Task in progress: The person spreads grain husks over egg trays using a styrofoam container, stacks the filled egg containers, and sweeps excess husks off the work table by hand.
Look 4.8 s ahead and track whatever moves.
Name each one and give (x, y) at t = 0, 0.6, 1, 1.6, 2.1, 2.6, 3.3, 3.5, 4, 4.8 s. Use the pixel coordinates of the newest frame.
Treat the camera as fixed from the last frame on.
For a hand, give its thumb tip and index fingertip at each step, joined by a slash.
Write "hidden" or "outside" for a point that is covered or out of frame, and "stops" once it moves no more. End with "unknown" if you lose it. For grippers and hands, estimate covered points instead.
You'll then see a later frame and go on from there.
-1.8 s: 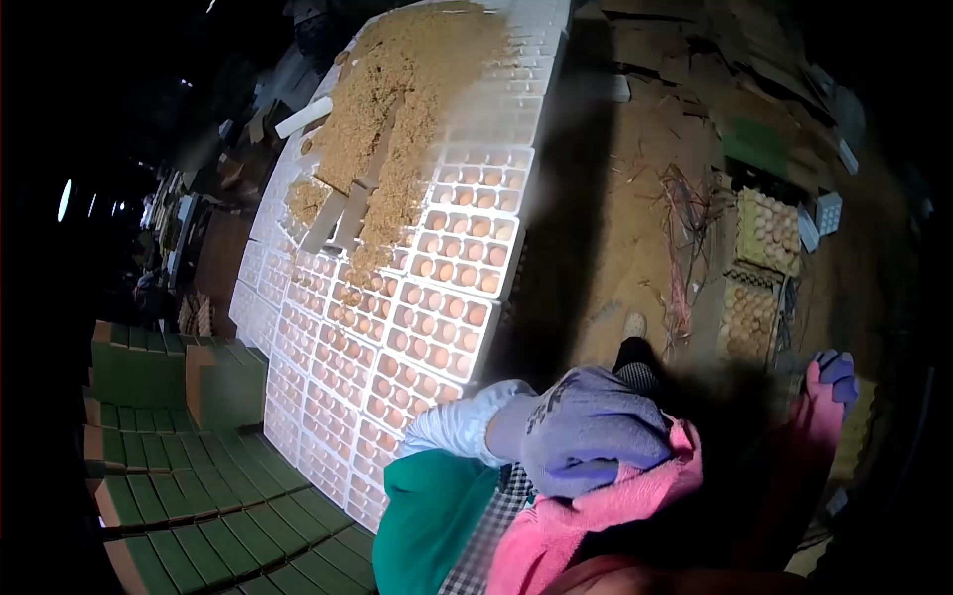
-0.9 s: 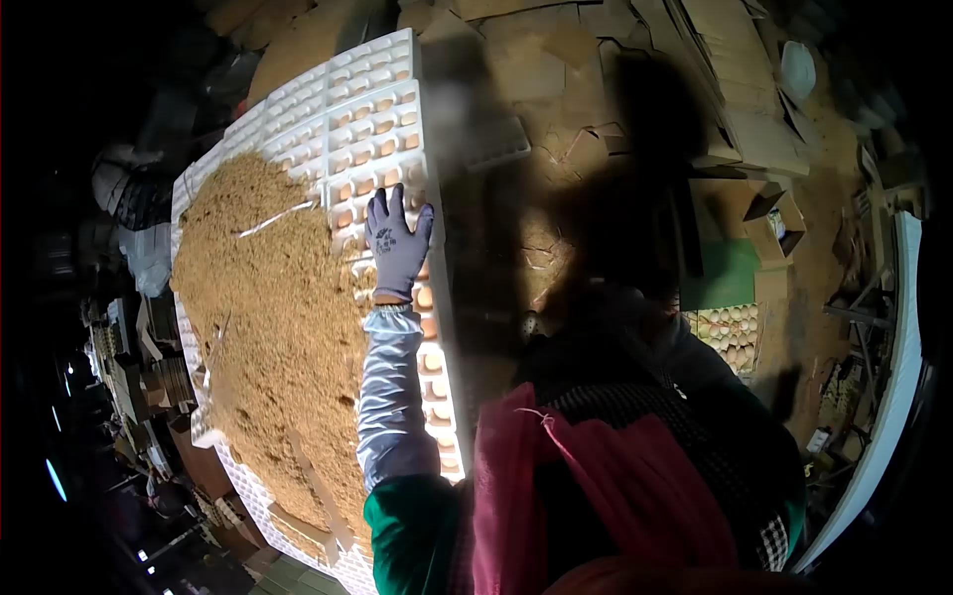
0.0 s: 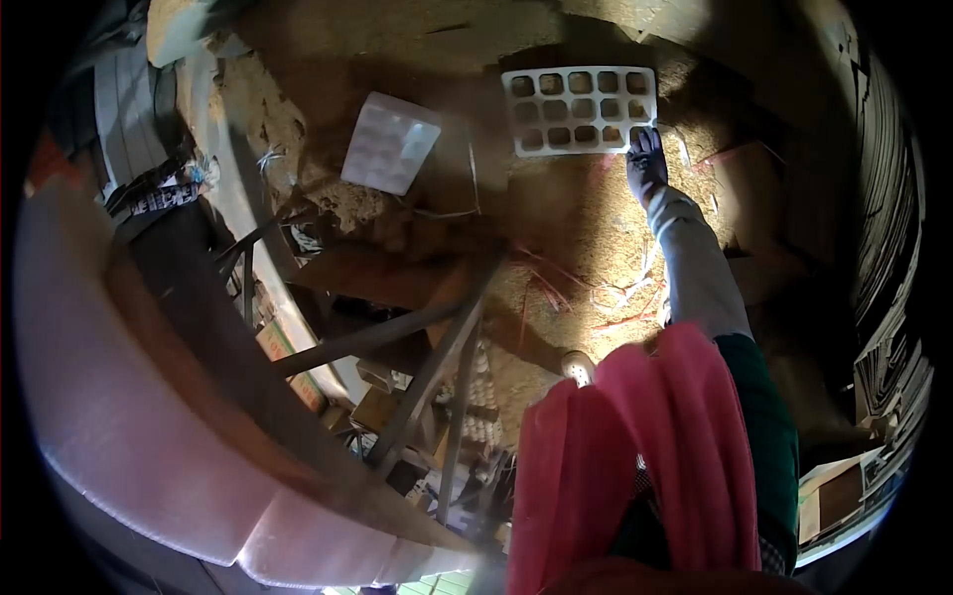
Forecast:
white styrofoam egg tray: (579, 110) (759, 449) outside (354, 562) (380, 556) outside (845, 51) stops
broken white styrofoam egg tray: (338, 527) (338, 527) (338, 527) (338, 527) (338, 527) (356, 575) (351, 577) (268, 547) (262, 497) (293, 518)
pile of grain husks: (274, 410) (274, 410) (274, 410) (274, 410) (274, 410) (274, 410) (274, 410) (274, 410) (324, 426) (347, 448)
left hand: (361, 544)/(304, 508) outside/(305, 577) outside (374, 589)/(371, 573) (361, 534)/(353, 534) (382, 581)/(373, 583) (407, 560)/(396, 558) (421, 547)/(412, 546) stops
right hand: (628, 153)/(625, 134) (731, 478)/(750, 474) outside (357, 594)/(358, 580) (411, 584)/(381, 577) outside (380, 589)/(351, 586) (299, 554)/(269, 555) (288, 510)/(271, 502) (312, 524)/(291, 520)

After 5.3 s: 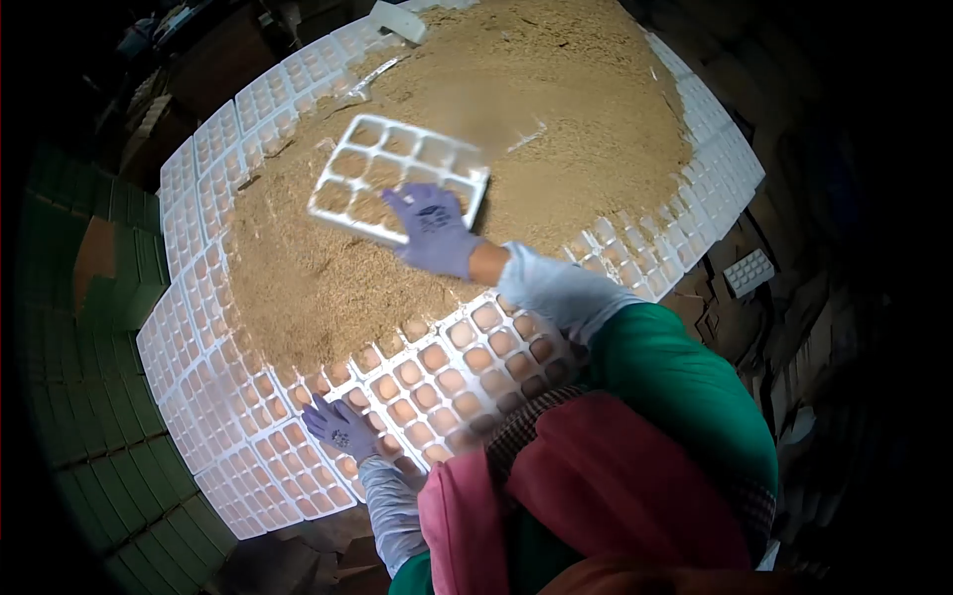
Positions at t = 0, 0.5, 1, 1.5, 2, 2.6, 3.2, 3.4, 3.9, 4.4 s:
broken white styrofoam egg tray: (399, 181) (658, 154) (552, 232) (314, 393) (224, 479) (308, 434) (197, 319) (243, 404) (663, 234) (723, 126)
pile of grain husks: (469, 171) (461, 170) (421, 206) (384, 267) (360, 297) (312, 342) (328, 289) (333, 273) (429, 181) (429, 181)
left hand: (336, 404)/(314, 396) (338, 401)/(314, 394) (339, 402)/(311, 397) (298, 457)/(278, 447) (272, 528)/(259, 517) (301, 467)/(274, 466) (303, 460)/(274, 462) (297, 464)/(274, 462) (307, 437)/(280, 440) (555, 227)/(528, 210)
right hand: (403, 245)/(392, 191) (622, 177)/(650, 149) (521, 262)/(537, 240) (325, 412)/(325, 382) (233, 404)/(227, 412) (353, 439)/(346, 382) (230, 349)/(216, 312) (299, 427)/(265, 394) (616, 262)/(644, 223) (695, 140)/(712, 130)

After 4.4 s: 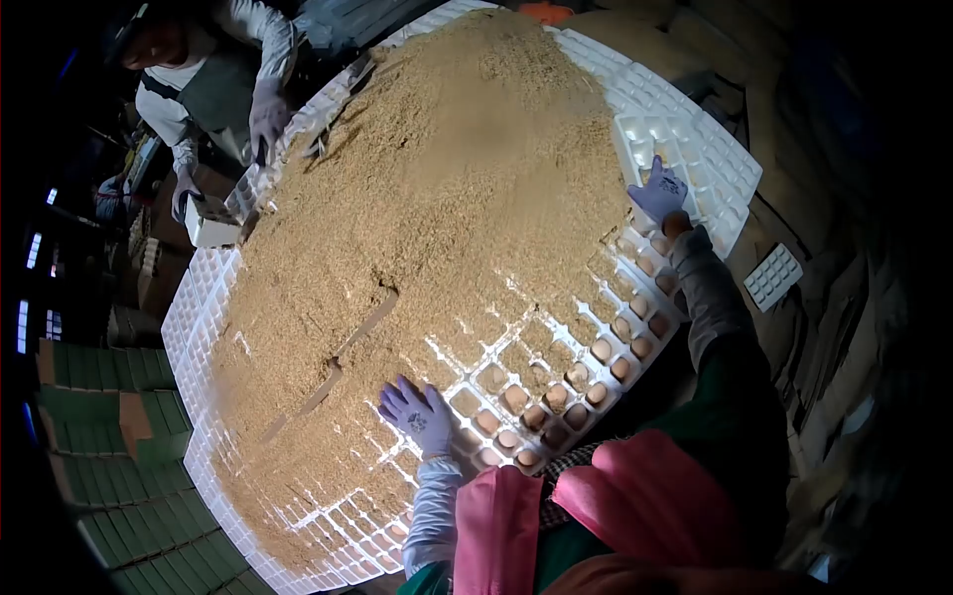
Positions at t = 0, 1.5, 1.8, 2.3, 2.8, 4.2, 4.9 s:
broken white styrofoam egg tray: (657, 164) (418, 425) (458, 401) (476, 413) (285, 504) (438, 402) (452, 105)
thin plastic string: hidden hidden (457, 479) (440, 476) outside hidden hidden
pile of grain husks: (410, 260) (367, 392) (330, 456) (310, 469) (287, 495) (326, 448) (366, 324)
left hand: (429, 392)/(397, 381) (400, 513)/(367, 496) (344, 545)/(312, 541) (413, 520)/(409, 507) outside (351, 514)/(322, 496) (379, 413)/(347, 402)
right hand: (629, 189)/(657, 158) (400, 479)/(404, 451) (451, 446)/(449, 410) (458, 435)/(474, 403) (293, 522)/(279, 496) (440, 440)/(444, 394) (424, 141)/(431, 109)

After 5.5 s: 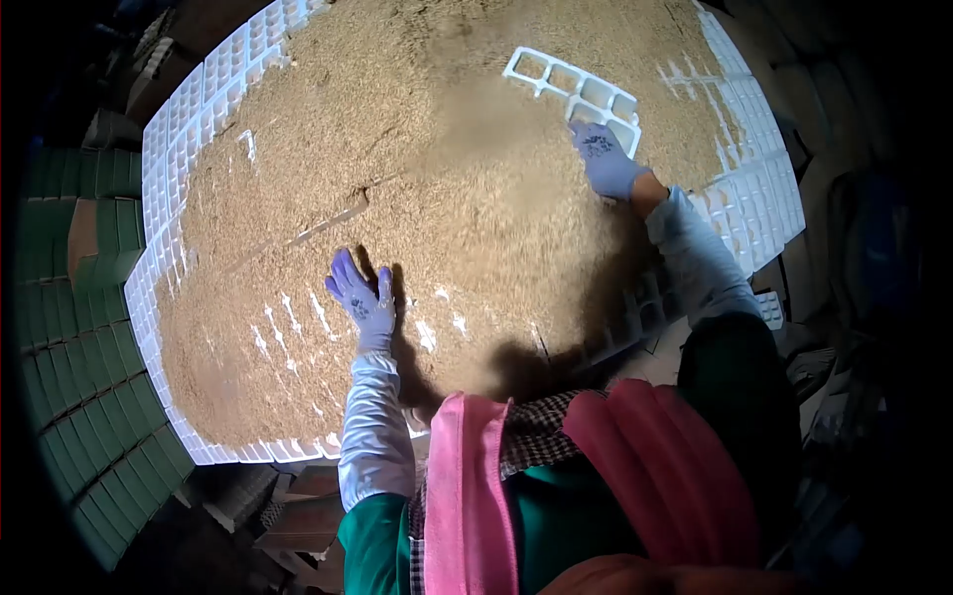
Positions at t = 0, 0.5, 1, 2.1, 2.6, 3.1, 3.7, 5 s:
broken white styrofoam egg tray: (573, 107) (680, 253) (307, 349) (165, 351) (141, 320) (127, 313) (122, 333) (153, 288)
pile of grain husks: (424, 223) (389, 266) (298, 332) (196, 358) (173, 337) (190, 311) (177, 328) (178, 331)
left hand: (390, 270)/(347, 251) (534, 371)/(542, 338) (280, 396)/(264, 386) (166, 370)/(152, 355) (169, 328)/(162, 310) (127, 316)/(119, 308) (164, 381)/(159, 378) (178, 383)/(169, 365)
right hand: (586, 160)/(567, 130) (637, 272)/(673, 232) (305, 388)/(296, 347) (167, 372)/(167, 339) (146, 340)/(147, 327) (131, 340)/(128, 312) (131, 353)/(123, 330) (153, 306)/(156, 279)

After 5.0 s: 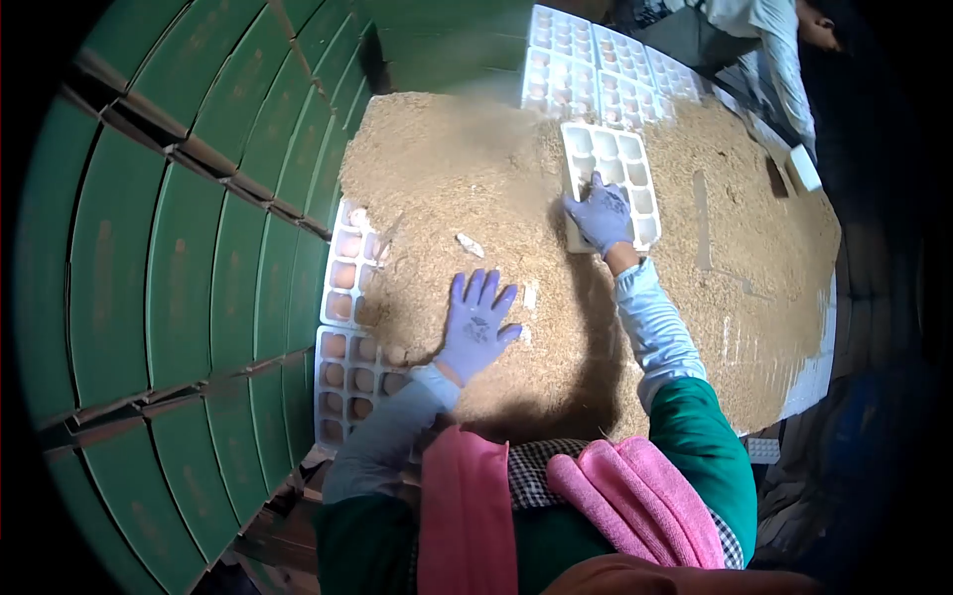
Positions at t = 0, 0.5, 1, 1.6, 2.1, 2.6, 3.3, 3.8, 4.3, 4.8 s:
broken white styrofoam egg tray: (609, 186) (461, 149) (396, 230) (399, 286) (569, 333) (579, 400) (795, 355) (806, 345) (804, 241) (705, 303)
pile of grain husks: (596, 260) (540, 269) (541, 297) (549, 322) (545, 344) (657, 349) (680, 304) (733, 322) (682, 284) (720, 341)
left hand: (512, 319)/(503, 282) (400, 306)/(382, 278) (360, 386)/(363, 366) (421, 434)/(371, 402) (401, 430)/(369, 407) (482, 425)/(460, 396) (609, 408)/(587, 392) stops
right hand: (570, 195)/(600, 178) (436, 195)/(451, 150) (407, 286)/(398, 228) (393, 350)/(397, 294) (556, 388)/(570, 341) (558, 449)/(575, 406) (783, 343)/(791, 343) (790, 356)/(805, 339) (791, 251)/(797, 234) (695, 345)/(699, 309)

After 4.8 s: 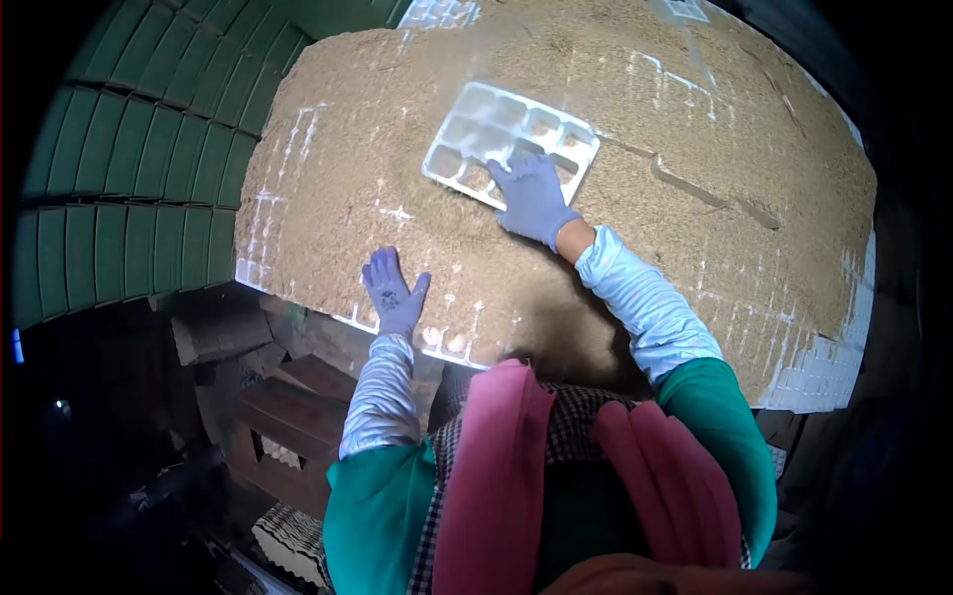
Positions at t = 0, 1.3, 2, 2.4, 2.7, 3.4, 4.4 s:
broken white styrofoam egg tray: (511, 150) (322, 171) (243, 229) (313, 224) (520, 273) (328, 173) (481, 81)
pile of grain husks: (558, 208) (358, 179) (281, 200) (358, 211) (443, 216) (426, 183) (517, 172)
left hand: (426, 277)/(389, 248) (318, 254)/(315, 235) (245, 286)/(239, 279) (319, 289)/(291, 277) (429, 351)/(424, 314) (342, 237)/(331, 193) (449, 135)/(466, 120)
right hand: (506, 205)/(501, 157) (311, 213)/(321, 169) (246, 265)/(241, 234) (338, 269)/(310, 239) (526, 339)/(520, 286) (361, 223)/(349, 193) (522, 271)/(553, 253)

